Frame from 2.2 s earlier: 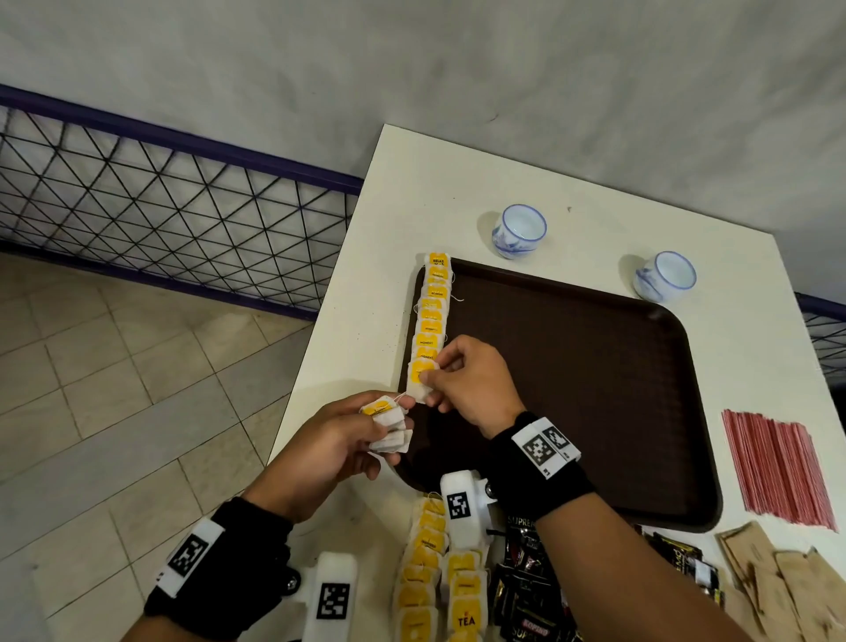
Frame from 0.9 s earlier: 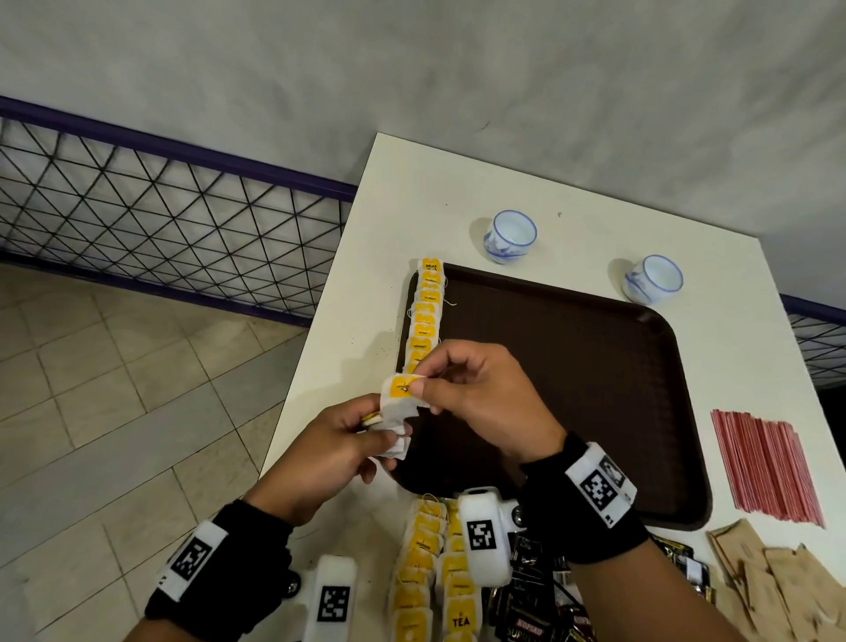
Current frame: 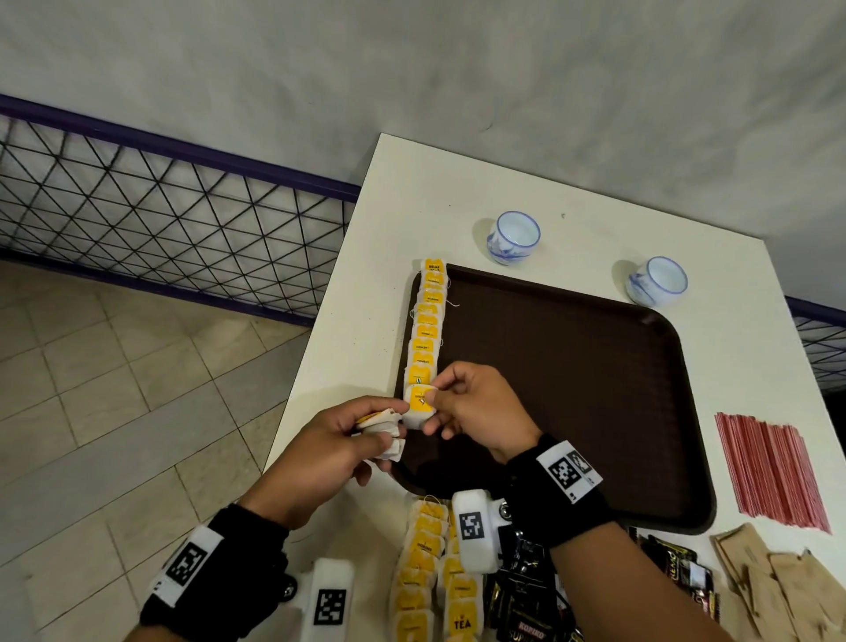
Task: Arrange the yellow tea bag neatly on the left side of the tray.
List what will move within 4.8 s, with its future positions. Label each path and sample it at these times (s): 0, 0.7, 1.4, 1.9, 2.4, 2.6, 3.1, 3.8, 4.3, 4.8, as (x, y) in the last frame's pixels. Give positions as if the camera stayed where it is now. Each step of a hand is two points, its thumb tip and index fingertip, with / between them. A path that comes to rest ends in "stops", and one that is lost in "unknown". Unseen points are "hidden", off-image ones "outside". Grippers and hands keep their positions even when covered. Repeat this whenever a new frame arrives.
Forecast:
small stack of yellow tea bags: (383, 433) (383, 432) (401, 438) (392, 430) (385, 427) (384, 428) (383, 428) (384, 427) (389, 425) (380, 422)
yellow tea bag: hidden hidden (413, 424) (424, 396) (443, 412) (428, 429) (413, 420) (414, 406) hidden hidden
left hand: (387, 438)/(410, 409) (385, 440)/(400, 385) (416, 429)/(422, 366) (394, 432)/(414, 421) (385, 431)/(404, 413) (383, 432)/(402, 414) (383, 435)/(400, 417) (383, 433)/(402, 415) (401, 423)/(414, 382) (400, 425)/(403, 352)
right hand: (427, 394)/(430, 393) (423, 389)/(429, 383) (399, 421)/(409, 411) (430, 389)/(431, 382) (446, 402)/(449, 401) (431, 418)/(435, 415) (416, 414)/(423, 410) (416, 402)/(423, 400) (397, 412)/(404, 405) (403, 420)/(400, 396)

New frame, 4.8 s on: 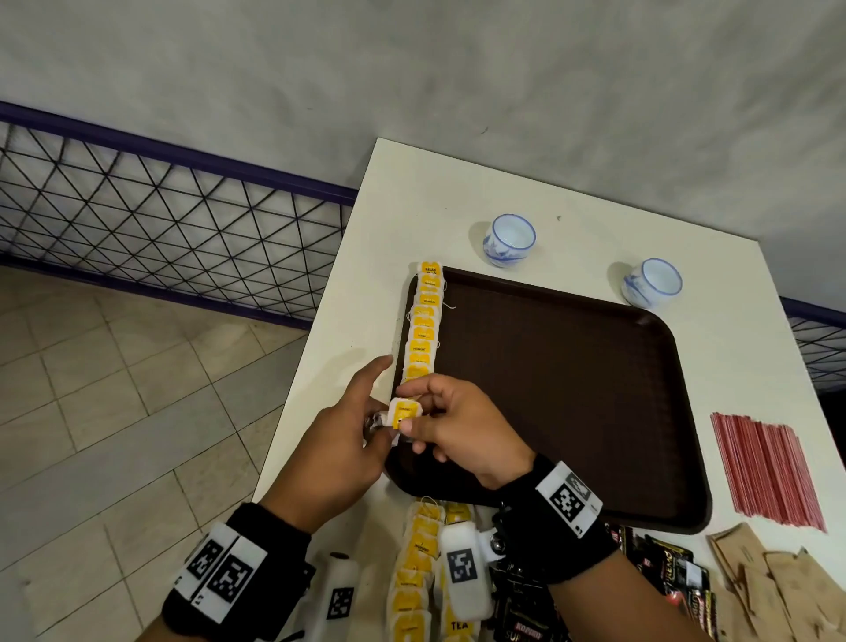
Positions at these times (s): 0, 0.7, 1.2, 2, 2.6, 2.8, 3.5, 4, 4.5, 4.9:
yellow tea bag: (403, 414) (423, 392) (415, 440) (409, 426) hidden hidden hidden (411, 419) stops
yellow tea bag: hidden (377, 438) (375, 439) (374, 447) (384, 431) (389, 431) (404, 420) (423, 448) (409, 445) (412, 443)
left hand: (397, 427)/(399, 354) (374, 432)/(388, 418) (372, 434)/(384, 419) (372, 439)/(385, 420) (389, 448)/(396, 408) (393, 444)/(403, 419) (400, 430)/(404, 406) (363, 462)/(373, 445) (367, 508)/(379, 494) (382, 535)/(389, 506)
right hand: (399, 422)/(396, 398) (431, 387)/(433, 390) (420, 432)/(423, 431) (413, 421)/(419, 417) (402, 415)/(402, 423) (399, 420)/(403, 424) (408, 415)/(410, 414) (425, 443)/(430, 440) (409, 445)/(416, 437) (425, 436)/(445, 424)

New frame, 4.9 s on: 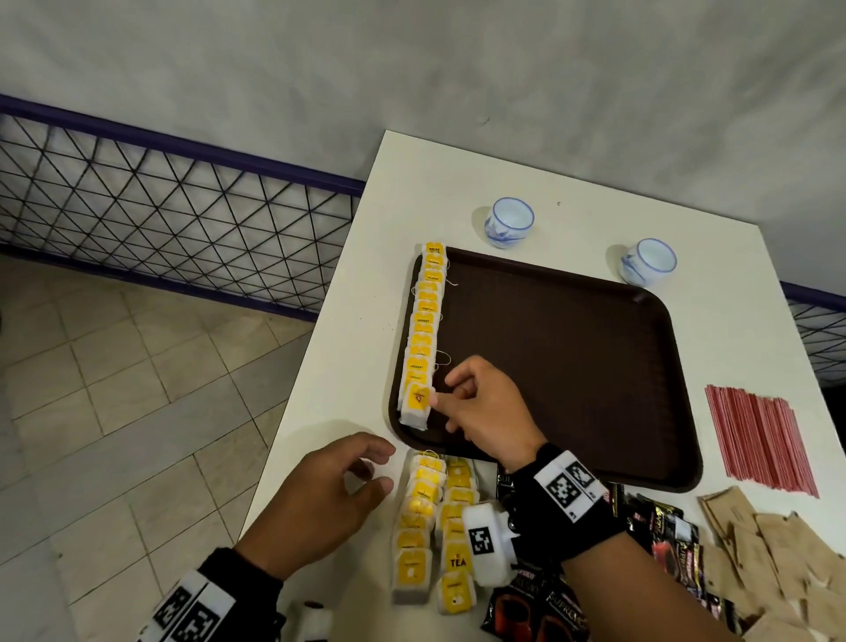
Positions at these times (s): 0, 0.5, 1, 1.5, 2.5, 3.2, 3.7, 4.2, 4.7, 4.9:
large bunch of yellow tea bags: (416, 523) (414, 522) (411, 535) (411, 564) (397, 534) (425, 455) (434, 420) (436, 399) stops
left hand: (388, 481)/(395, 455) (433, 474)/(420, 444) (420, 513)/(425, 469) outside/(435, 514) (422, 566)/(422, 532) (456, 467)/(464, 455) (442, 394)/(460, 402) (448, 359)/(455, 366) (452, 392)/(459, 374) (459, 391)/(466, 379)
right hand: (428, 395)/(447, 386) (477, 465)/(476, 455) (473, 457)/(475, 453) (471, 456)/(474, 455) (447, 479)/(450, 461) (445, 442)/(445, 426) (444, 429)/(443, 399) (442, 401)/(447, 389) (449, 396)/(466, 376) (451, 399)/(456, 377)

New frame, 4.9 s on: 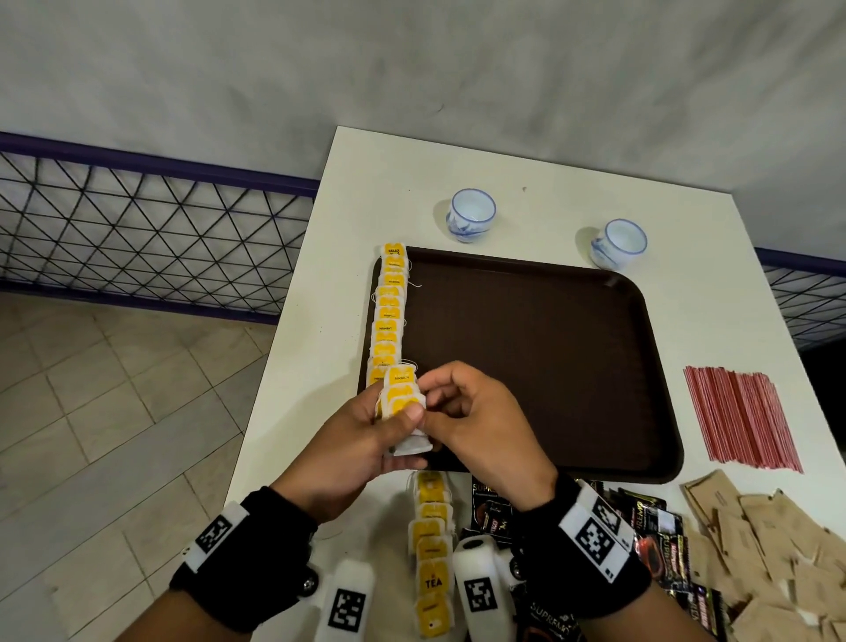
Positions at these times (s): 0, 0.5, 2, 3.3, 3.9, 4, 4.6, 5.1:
large bunch of yellow tea bags: (403, 406) (394, 393) (338, 356) (340, 366) (339, 366) (339, 366) (339, 367) (352, 350)
yellow tea bag: hidden (411, 401) (408, 231) stops
left hand: (417, 406)/(428, 390) (393, 375)/(414, 375) (356, 353)/(360, 350) (348, 372)/(362, 359) (349, 372)/(361, 359) (348, 372)/(361, 359) (349, 372)/(362, 359) (366, 358)/(372, 343)
right hand: (410, 415)/(413, 391) (419, 411)/(418, 394) (432, 253)/(431, 254) (423, 256)/(417, 251) (388, 235)/(381, 234) (383, 233)/(376, 234) (402, 230)/(405, 233) (364, 304)/(356, 296)

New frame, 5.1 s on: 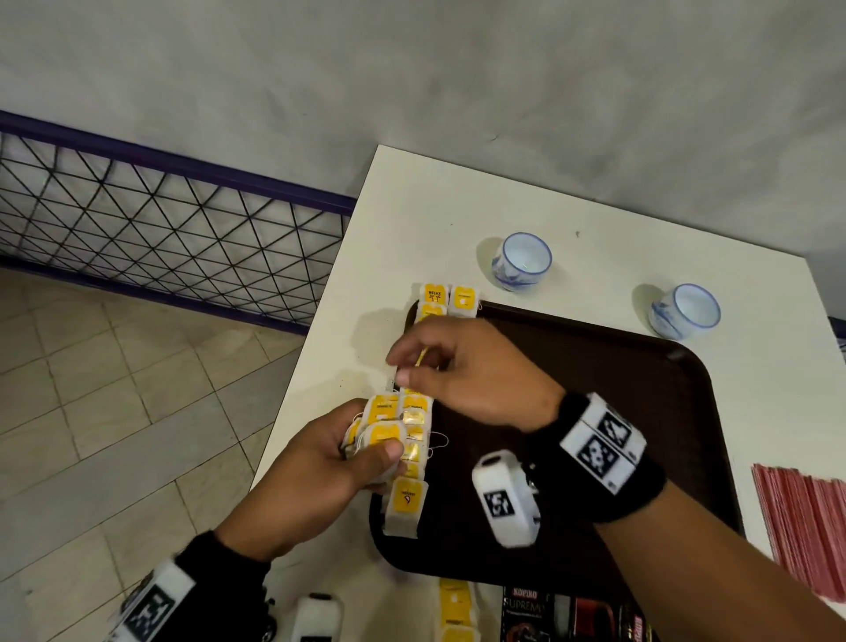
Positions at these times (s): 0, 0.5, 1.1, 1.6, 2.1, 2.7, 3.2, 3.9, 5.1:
large bunch of yellow tea bags: (378, 428) (408, 426) (403, 418) (390, 403) (383, 405) (385, 406) (394, 408) (419, 429) (393, 431)
yellow tea bag: hidden (424, 431) (442, 421) (496, 361) (465, 329) (461, 317) (461, 317) (464, 309) (464, 309)
yellow tea bag: hidden hidden hidden hidden hidden hidden hidden (443, 402) (490, 346)
left hand: (394, 439)/(402, 420) (429, 437)/(435, 413) (420, 410)/(430, 390) (399, 396)/(411, 387) (393, 399)/(405, 388) (396, 403)/(408, 393) (405, 406)/(416, 394) (437, 423)/(452, 404) (409, 428)/(419, 410)
right hand: (399, 377)/(391, 367) (436, 430)/(438, 408) (444, 421)/(443, 404) (501, 360)/(506, 354) (474, 328)/(476, 321) (469, 314)/(477, 313) (470, 306)/(481, 309) (446, 409)/(457, 400) (503, 342)/(507, 337)

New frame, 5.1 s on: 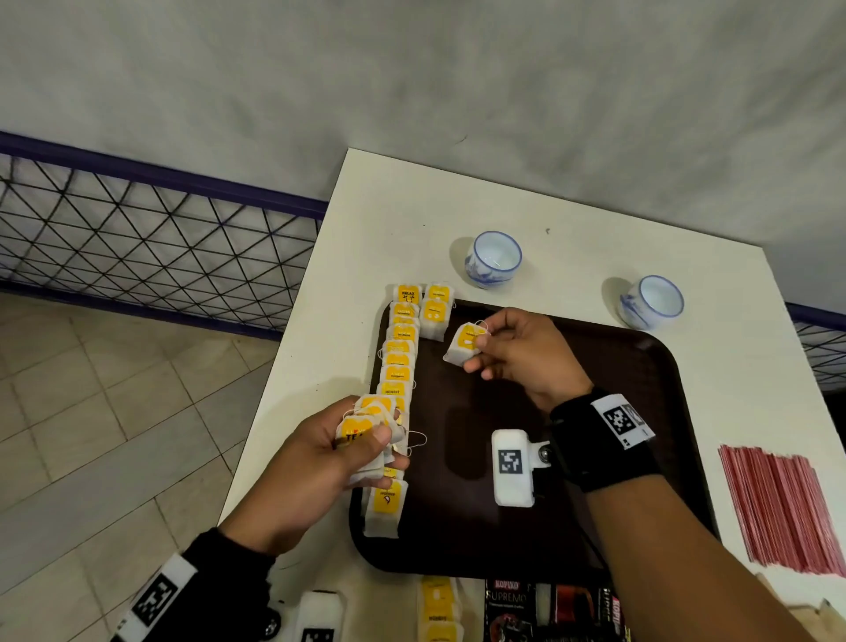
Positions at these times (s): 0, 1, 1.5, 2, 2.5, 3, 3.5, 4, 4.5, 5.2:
large bunch of yellow tea bags: (369, 432) (365, 430) (366, 429) (383, 421) (391, 416) (377, 425) (368, 423) (372, 424) (377, 422) (393, 448)
yellow tea bag: (464, 343) (433, 327) stops
yellow tea bag: (356, 430) (353, 429) (354, 427) (374, 416) (391, 425) (462, 354) (434, 343) stops
left hand: (385, 427)/(395, 410) (382, 427)/(389, 409) (381, 421)/(392, 403) (381, 428)/(400, 396) (408, 458)/(416, 409) (383, 455)/(396, 413) (377, 452)/(387, 410) (379, 450)/(389, 409) (370, 447)/(395, 407) (390, 449)/(417, 414)
right hand: (477, 339)/(481, 333) (442, 322)/(446, 319) (444, 309)/(453, 309) (407, 426)/(414, 410) (404, 423)/(409, 414) (473, 350)/(481, 349) (441, 337)/(447, 333) (442, 331)/(451, 326) (426, 351)/(430, 346) (427, 414)/(424, 415)

